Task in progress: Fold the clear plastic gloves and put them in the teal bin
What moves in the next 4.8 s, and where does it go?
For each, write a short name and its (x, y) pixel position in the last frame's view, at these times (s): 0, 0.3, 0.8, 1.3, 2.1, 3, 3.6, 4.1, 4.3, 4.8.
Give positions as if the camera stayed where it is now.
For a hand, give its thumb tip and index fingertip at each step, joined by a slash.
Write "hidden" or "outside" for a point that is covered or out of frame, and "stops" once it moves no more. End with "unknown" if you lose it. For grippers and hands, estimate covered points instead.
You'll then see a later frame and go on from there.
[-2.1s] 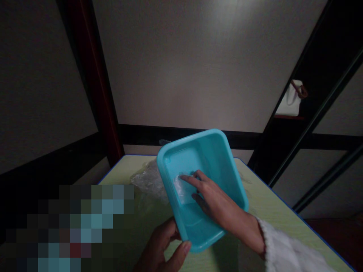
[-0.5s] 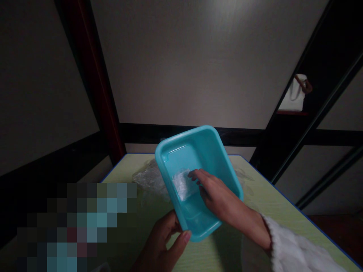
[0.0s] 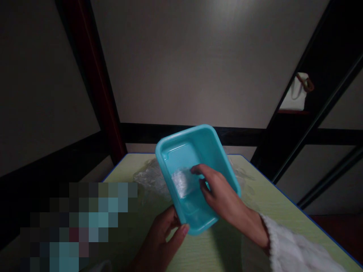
teal plastic bin: (197, 178) (173, 158) (139, 145) (135, 152) (138, 158) stops
small folded clear plastic glove: (184, 182) (171, 169) (144, 160) (144, 165) hidden hidden hidden hidden hidden hidden
clear plastic glove: hidden hidden hidden hidden hidden hidden (185, 180) (182, 175) (184, 180) (193, 224)
left hand: (188, 224)/(193, 213) (179, 197)/(179, 189) (150, 169)/(150, 169) (150, 169)/(144, 178) (143, 163)/(142, 169) (170, 185)/(166, 185) (163, 187)/(154, 181) (162, 182)/(152, 172) (163, 182)/(153, 170) (170, 196)/(168, 177)
right hand: (203, 183)/(189, 175) (207, 175)/(199, 177) (203, 185)/(193, 187) (198, 187)/(190, 191) (195, 192)/(186, 193) (181, 193)/(180, 177) (186, 167)/(185, 154) (196, 165)/(194, 148) (201, 178)/(197, 157) (221, 269)/(203, 250)

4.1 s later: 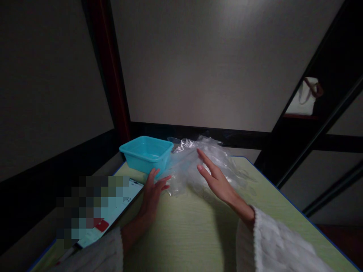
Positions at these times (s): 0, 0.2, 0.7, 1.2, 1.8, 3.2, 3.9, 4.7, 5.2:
clear plastic glove: (185, 173) (186, 177) (192, 215) (191, 232) (193, 229) (204, 231) (203, 233) (197, 236) (200, 239)
left hand: (167, 178)/(158, 169) (168, 178)/(159, 167) (173, 191)/(172, 174) (180, 202)/(183, 188) (171, 194)/(173, 188) (184, 222)/(189, 227) (181, 240)/(195, 217) (170, 203)/(176, 200) (190, 256)/(194, 214)
right hand: (197, 164)/(196, 149) (201, 176)/(199, 158) (214, 251)/(199, 237) (206, 232)/(195, 205) (210, 226)/(199, 212) (209, 232)/(209, 197) (209, 230)/(209, 198) (205, 269)/(192, 212) (205, 269)/(198, 208)

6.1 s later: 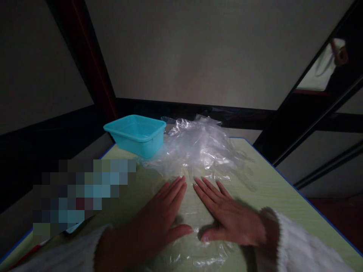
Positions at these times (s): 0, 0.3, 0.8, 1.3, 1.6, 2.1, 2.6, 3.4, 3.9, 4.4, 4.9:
left hand: (189, 229)/(188, 188) (188, 230)/(196, 201) (190, 242)/(197, 203) (187, 214)/(191, 194) (174, 181)/(175, 170) (172, 175)/(176, 166) (184, 210)/(188, 185) (176, 196)/(175, 174) (194, 242)/(207, 222) outside/(224, 267) outside

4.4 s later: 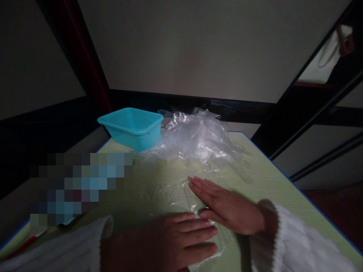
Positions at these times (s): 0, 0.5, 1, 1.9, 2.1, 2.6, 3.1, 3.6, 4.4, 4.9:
clear plastic glove: (183, 209) (183, 209) (183, 209) (183, 209) (183, 209) (185, 221) (187, 221) (184, 223) (182, 222) (182, 219)
left hand: outside/(219, 254) outside outside (167, 177)/(171, 172) (164, 174)/(169, 170) (165, 179)/(168, 176) (168, 178)/(170, 169) (178, 189)/(173, 183) (184, 196)/(193, 192) (178, 176)/(191, 174)
right hand: (198, 217)/(188, 186) (198, 220)/(188, 186) (201, 219)/(189, 191) (208, 193)/(201, 174) (212, 186)/(207, 177) (215, 183)/(219, 185) (218, 179)/(224, 183) (216, 175)/(221, 179) (217, 170)/(222, 175) (219, 171)/(224, 176)

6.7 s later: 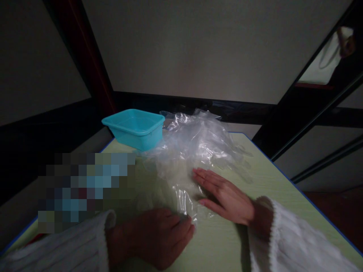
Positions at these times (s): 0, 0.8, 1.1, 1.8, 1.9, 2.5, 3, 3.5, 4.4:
clear plastic glove: (181, 190) (195, 199) (194, 209) (192, 203) (192, 202) (193, 207) (192, 203) stops
left hand: (184, 239)/(194, 236) (178, 182)/(185, 184) (180, 187)/(187, 180) (182, 227)/(187, 185) (182, 227)/(187, 186) (179, 196)/(187, 186) (180, 190)/(187, 180) (193, 242)/(207, 220) outside/(214, 243)
right hand: (197, 203)/(190, 178) (197, 194)/(192, 173) (193, 206)/(190, 175) (197, 228)/(194, 181) (198, 233)/(194, 181) (195, 218)/(189, 183) (192, 209)/(191, 178) (199, 195)/(192, 176) (199, 207)/(192, 179)

